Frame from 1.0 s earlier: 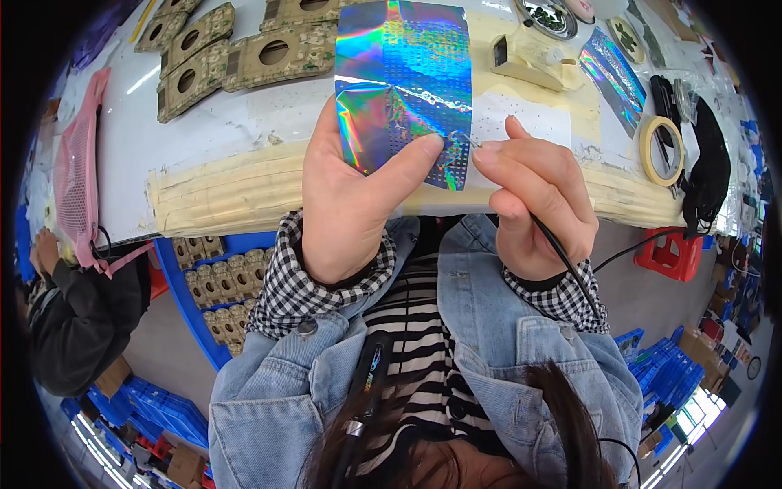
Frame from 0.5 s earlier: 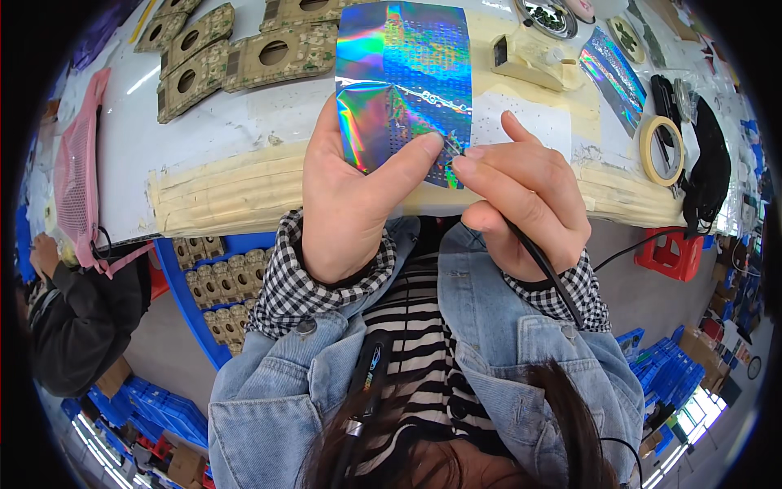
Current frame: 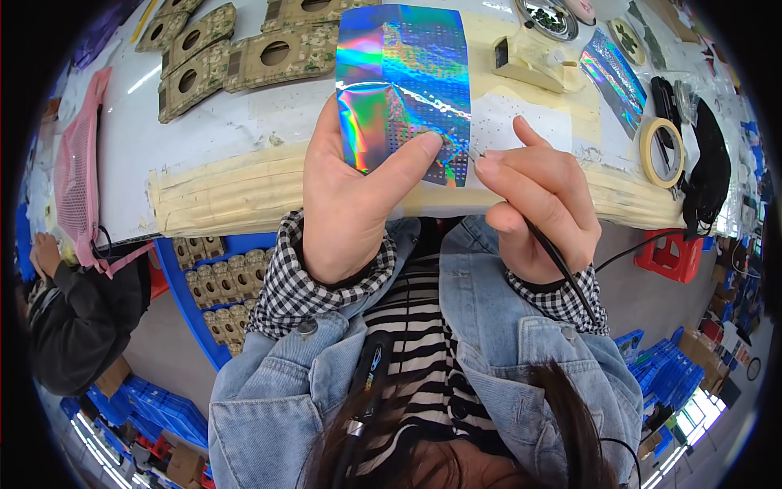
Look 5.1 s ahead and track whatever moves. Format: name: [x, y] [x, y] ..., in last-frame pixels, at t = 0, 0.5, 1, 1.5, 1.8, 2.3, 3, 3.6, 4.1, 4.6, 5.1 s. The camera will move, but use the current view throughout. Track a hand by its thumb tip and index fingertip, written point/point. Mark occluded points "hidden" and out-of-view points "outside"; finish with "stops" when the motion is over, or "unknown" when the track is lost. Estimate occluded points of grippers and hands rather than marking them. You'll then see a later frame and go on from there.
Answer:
black tweezers: [540, 235] [539, 234] [537, 229] [533, 233] [535, 233] [538, 235] [527, 236] [526, 234] [533, 230] [516, 235] [538, 222]
right hand: [467, 218]/[476, 165] [465, 217]/[476, 166] [468, 209]/[472, 159] [469, 218]/[469, 163] [469, 218]/[469, 163] [474, 222]/[474, 163] [464, 220]/[463, 163] [466, 220]/[464, 163] [465, 206]/[464, 156] [460, 205]/[460, 164] [473, 188]/[473, 153]

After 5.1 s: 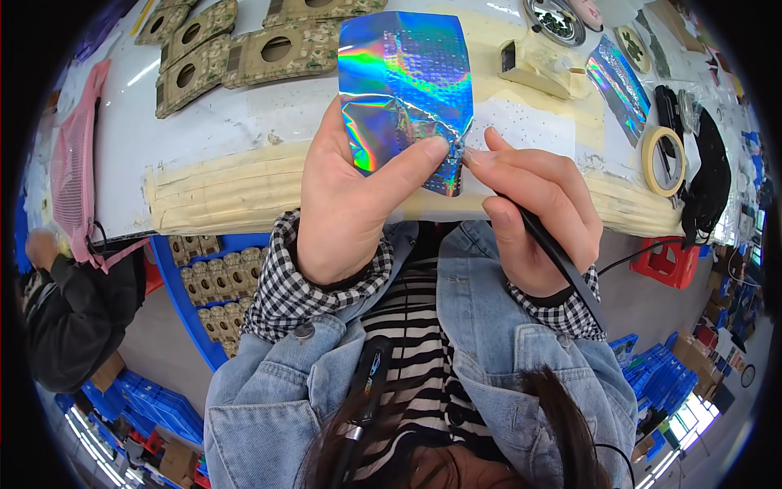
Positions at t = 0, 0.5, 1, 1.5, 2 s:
black tweezers: [541, 232] [545, 224] [573, 223] [556, 233] [567, 203]
left hand: [438, 143]/[413, 87] [440, 146]/[421, 91] [440, 143]/[421, 90] [430, 138]/[446, 122] [438, 148]/[449, 118]
right hand: [476, 194]/[479, 160] [495, 196]/[488, 160] [505, 214]/[521, 148] [481, 238]/[497, 166] [508, 202]/[516, 162]

